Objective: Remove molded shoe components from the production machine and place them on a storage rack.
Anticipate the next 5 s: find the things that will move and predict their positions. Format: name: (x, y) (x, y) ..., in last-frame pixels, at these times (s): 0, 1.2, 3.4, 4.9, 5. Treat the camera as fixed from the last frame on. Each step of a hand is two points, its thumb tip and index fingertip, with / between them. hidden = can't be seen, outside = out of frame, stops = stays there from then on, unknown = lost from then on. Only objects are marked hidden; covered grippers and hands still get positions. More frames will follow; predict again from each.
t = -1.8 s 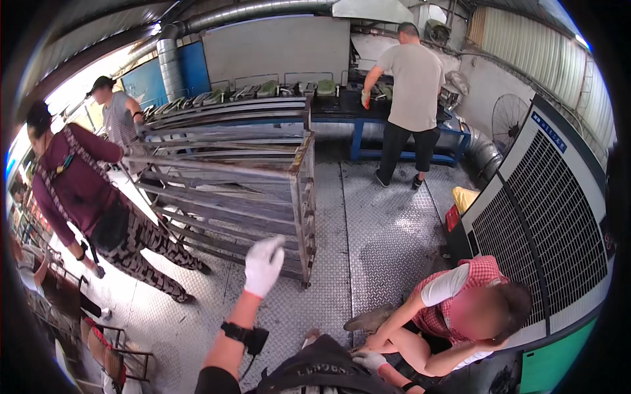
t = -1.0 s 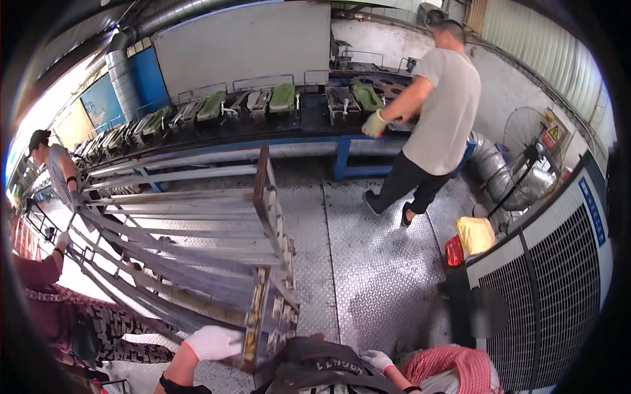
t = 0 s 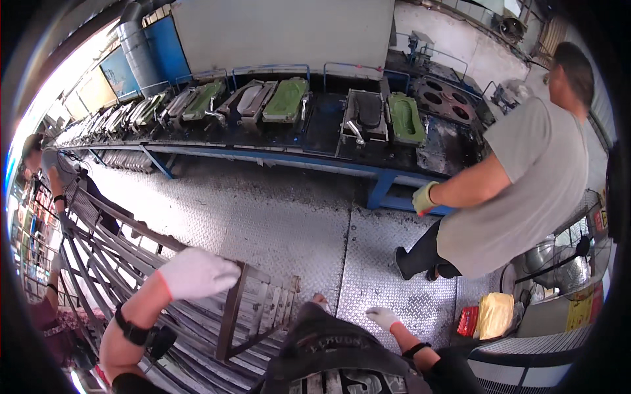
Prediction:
metal storage rack: (168, 300) (141, 319) stops
black molded sandal: (369, 108) (369, 108) (393, 103) (491, 161) (487, 158)
hinged metal mold frame: (350, 113) (341, 109) (335, 109) stops
silver shoe last: hidden hidden (349, 156) (350, 119) (350, 119)
left hand: (235, 283)/(232, 275) (320, 166)/(321, 168) (344, 148)/(349, 153) (433, 187)/(437, 188) (421, 174)/(421, 176)
right hand: (367, 318)/(366, 314) (377, 152)/(378, 147) (400, 112)/(398, 115) (491, 176)/(491, 173) (490, 170)/(493, 170)

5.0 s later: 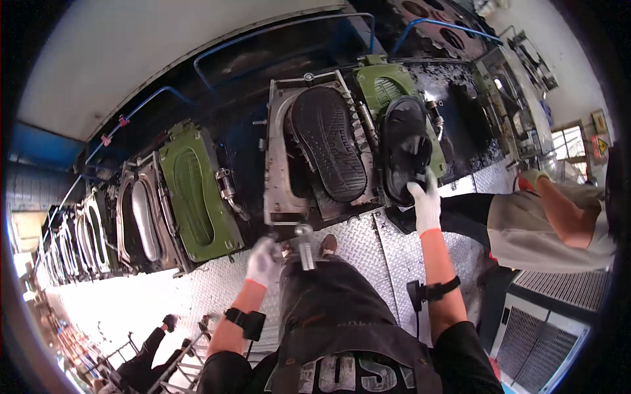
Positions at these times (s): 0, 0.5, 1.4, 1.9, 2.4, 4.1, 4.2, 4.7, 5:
black molded sandal: (406, 150) (413, 145) (413, 145) (413, 145) (391, 130) hidden hidden hidden hidden
black molded sandal: (329, 143) (337, 140) (360, 98) (456, 155) (433, 143) hidden hidden hidden hidden
hinged metal mold frame: (279, 158) (280, 142) stops
silver shoe last: hidden hidden (321, 202) (328, 148) (343, 87) stops
left hand: (270, 246)/(273, 245) (324, 192)/(327, 182) (314, 219)/(316, 208) (307, 158)/(311, 153) (411, 138)/(400, 141) (392, 168)/(395, 166) (388, 165)/(389, 161) (410, 115)/(401, 116) (420, 114)/(414, 108)
right hand: (413, 184)/(423, 169) (340, 206)/(340, 167) (372, 131)/(383, 103) (451, 207)/(451, 186) (431, 200)/(424, 186) (484, 145)/(478, 137) (485, 139)/(481, 131) (463, 130)/(465, 103) (464, 133)/(467, 105)

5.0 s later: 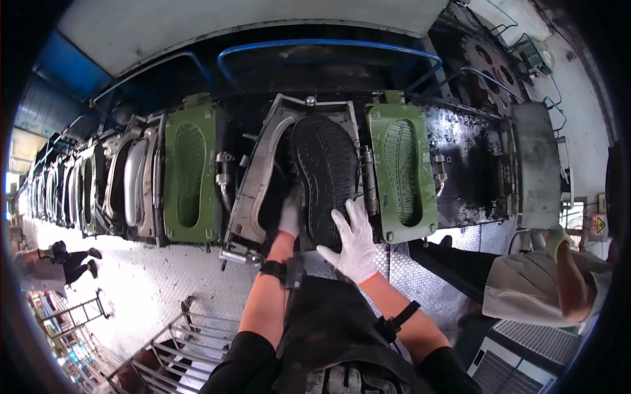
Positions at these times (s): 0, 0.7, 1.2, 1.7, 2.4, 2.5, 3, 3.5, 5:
black molded sandal: (325, 179) (321, 167) (384, 123) (514, 194) stops
hinged metal mold frame: hidden (484, 170) (484, 170) (484, 170) (475, 167) (471, 166) (460, 160) stops
silver shoe last: hidden hidden (316, 189) (324, 179) (324, 179) (324, 179) (324, 179) (324, 179) hidden
left hand: (295, 194)/(298, 182) (288, 210)/(301, 208) (288, 204)/(301, 203) (294, 274)/(304, 278) (421, 234)/(418, 224) (420, 235)/(416, 221) (453, 193)/(449, 191) (436, 177)/(432, 173) (454, 183)/(450, 180)
right hand: (324, 249)/(337, 211) (307, 230)/(316, 191) (421, 190)/(408, 171) (519, 240)/(511, 222) (507, 229)/(495, 227) (506, 237)/(494, 233) (504, 222)/(510, 207) (489, 216)/(492, 197) (487, 215)/(488, 199)

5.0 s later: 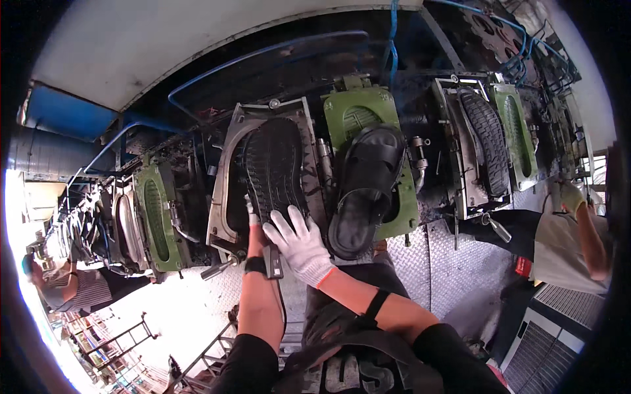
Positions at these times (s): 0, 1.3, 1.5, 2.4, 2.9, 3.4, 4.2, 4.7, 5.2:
black molded sandal: (365, 189) (365, 189) (365, 189) (219, 375) hidden hidden hidden hidden hidden
black molded sandal: (275, 175) (349, 88) (425, 163) (232, 372) hidden hidden hidden hidden hidden
black molded sandal: (485, 141) (485, 141) (485, 141) (485, 141) (485, 141) (485, 141) (485, 141) (461, 62) (450, 70)
hinged metal mold frame: (456, 148) (456, 148) (456, 148) (456, 148) (456, 148) (456, 148) (440, 61) (407, 58) (407, 58)
silver shoe last: hidden (279, 198) (267, 188) (247, 109) stops
left hand: (252, 204)/(266, 197) (266, 221)/(277, 215) (250, 203)/(263, 198) outside outside (414, 156)/(410, 163) (406, 130)/(400, 136) (382, 185)/(387, 176) (416, 128)/(419, 126)
right hand: (284, 246)/(268, 226) (433, 148)/(416, 124) (438, 224)/(425, 208) (409, 232)/(396, 231) (443, 189)/(429, 189) (511, 128)/(504, 124) (498, 110)/(493, 105) (468, 117)/(468, 82) (465, 128)/(458, 88)

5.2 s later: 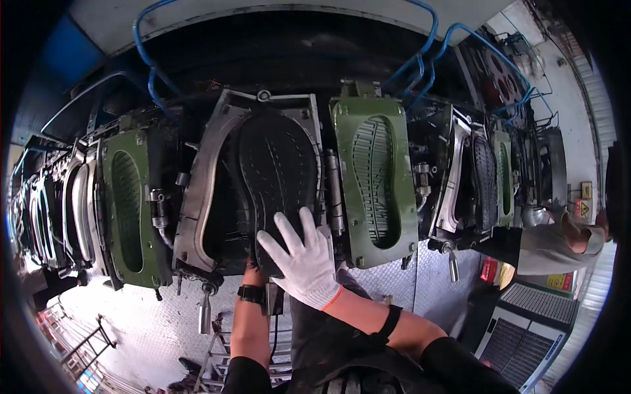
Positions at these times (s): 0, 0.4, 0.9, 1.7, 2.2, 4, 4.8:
black molded sandal: (277, 185) (261, 181) (313, 89) (500, 158) (488, 187) (509, 187) outside
black molded sandal: (484, 182) (484, 182) (484, 182) (484, 182) (484, 182) (493, 190) (417, 382)
silver shoe last: hidden hidden (262, 238) (301, 191) (322, 187) (322, 187) hidden
left hand: (254, 235)/(264, 226) (232, 243)/(244, 235) (231, 249)/(245, 244) (194, 230)/(212, 226) (414, 286)/(413, 283) (503, 220)/(499, 212) outside
right hand: (277, 277)/(262, 235) (255, 267)/(235, 228) (346, 131)/(350, 80) (530, 205)/(520, 194) (506, 232)/(501, 227) (508, 222)/(503, 207) (524, 223)/(510, 219)

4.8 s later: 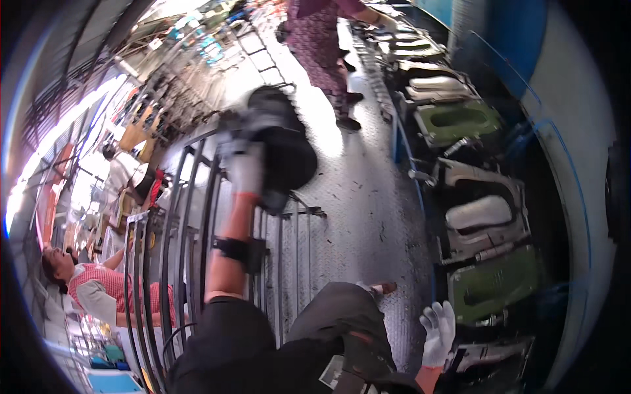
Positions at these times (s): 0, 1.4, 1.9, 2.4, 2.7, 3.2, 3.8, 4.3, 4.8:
black molded sandal: hidden (499, 373) (499, 376) (497, 377) (499, 376) (532, 366) outside hidden hidden
silver shoe last: hidden hidden hidden hidden hidden (479, 382) (497, 377) stops
left hand: (249, 157)/(243, 165) (469, 334)/(465, 331) (479, 328)/(480, 321) (474, 354)/(478, 350) (461, 354)/(465, 354) (441, 353)/(442, 356) (451, 337)/(453, 335) outside outside
right hand: (444, 318)/(444, 301) (461, 393)/outside (460, 391)/(480, 393) (455, 388)/(479, 392) (461, 379)/(487, 378) outside unknown

